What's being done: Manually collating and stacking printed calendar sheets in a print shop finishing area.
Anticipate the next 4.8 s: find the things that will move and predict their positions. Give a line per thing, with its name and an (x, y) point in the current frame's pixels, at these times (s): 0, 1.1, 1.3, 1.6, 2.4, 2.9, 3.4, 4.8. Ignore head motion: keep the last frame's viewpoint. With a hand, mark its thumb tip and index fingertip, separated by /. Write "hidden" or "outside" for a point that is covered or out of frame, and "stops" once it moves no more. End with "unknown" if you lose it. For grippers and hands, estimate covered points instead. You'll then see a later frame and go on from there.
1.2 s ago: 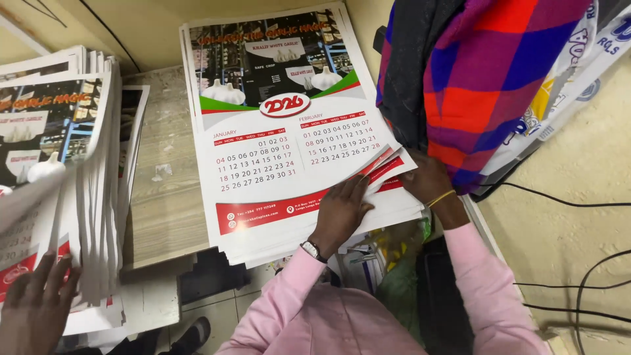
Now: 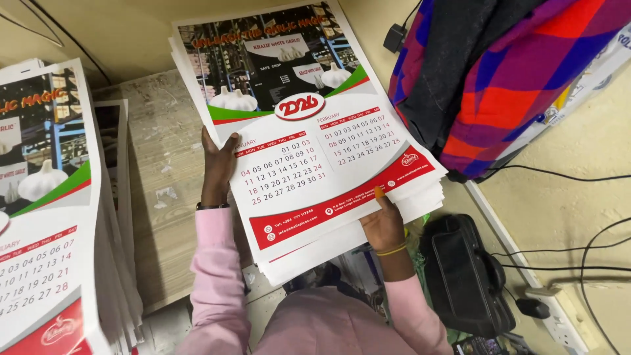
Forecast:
bunch of January–February calendar sheets with garlic picture: (304, 133) (322, 227) (296, 259) (293, 330) outside outside outside outside
left hand: (244, 125)/(206, 121) (206, 238)/(166, 250) (182, 293)/(140, 316) (230, 350)/(225, 344) outside outside outside outside
right hand: (385, 189)/(376, 176) (436, 283)/(441, 273) (420, 251)/(432, 246) (327, 303)/(299, 320) outside outside outside outside

